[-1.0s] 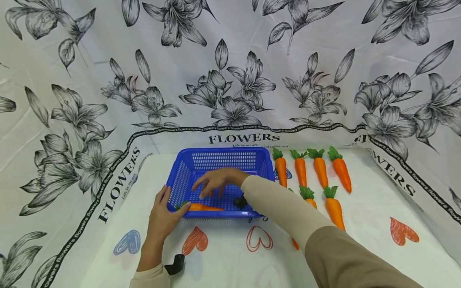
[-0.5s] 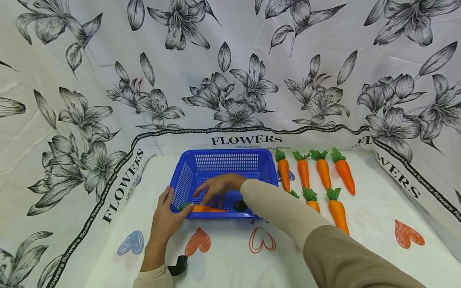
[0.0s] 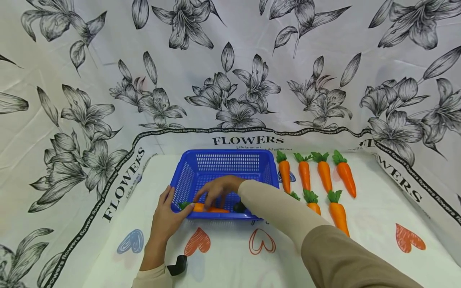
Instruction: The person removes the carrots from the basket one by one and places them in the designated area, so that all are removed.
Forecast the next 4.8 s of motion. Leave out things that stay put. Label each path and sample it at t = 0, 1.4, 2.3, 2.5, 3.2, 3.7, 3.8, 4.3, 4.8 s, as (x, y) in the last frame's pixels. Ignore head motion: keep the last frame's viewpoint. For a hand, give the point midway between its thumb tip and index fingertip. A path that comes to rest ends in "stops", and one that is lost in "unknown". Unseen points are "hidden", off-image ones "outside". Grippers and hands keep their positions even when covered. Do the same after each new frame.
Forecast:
orange toy carrot with green leaves: (206, 209) (209, 206) (208, 193) (207, 190) (210, 183) (217, 184) (219, 185) (229, 190) (242, 191)
right hand: (194, 209) (196, 205) (193, 188) (194, 185) (198, 175) (207, 175) (209, 176) (220, 180) (235, 178)

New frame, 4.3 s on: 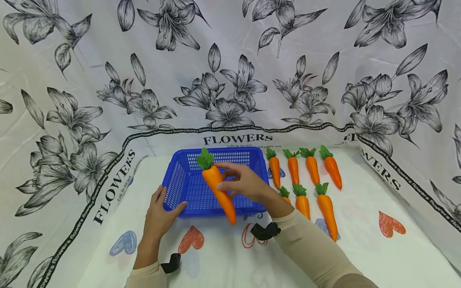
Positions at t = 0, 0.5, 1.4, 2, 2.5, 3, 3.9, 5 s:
orange toy carrot with green leaves: (218, 186) (231, 185) (268, 180) (298, 177) (318, 177) (338, 177) (354, 187) (352, 203)
right hand: (210, 176) (224, 173) (264, 168) (296, 164) (317, 165) (339, 164) (352, 175) (350, 193)

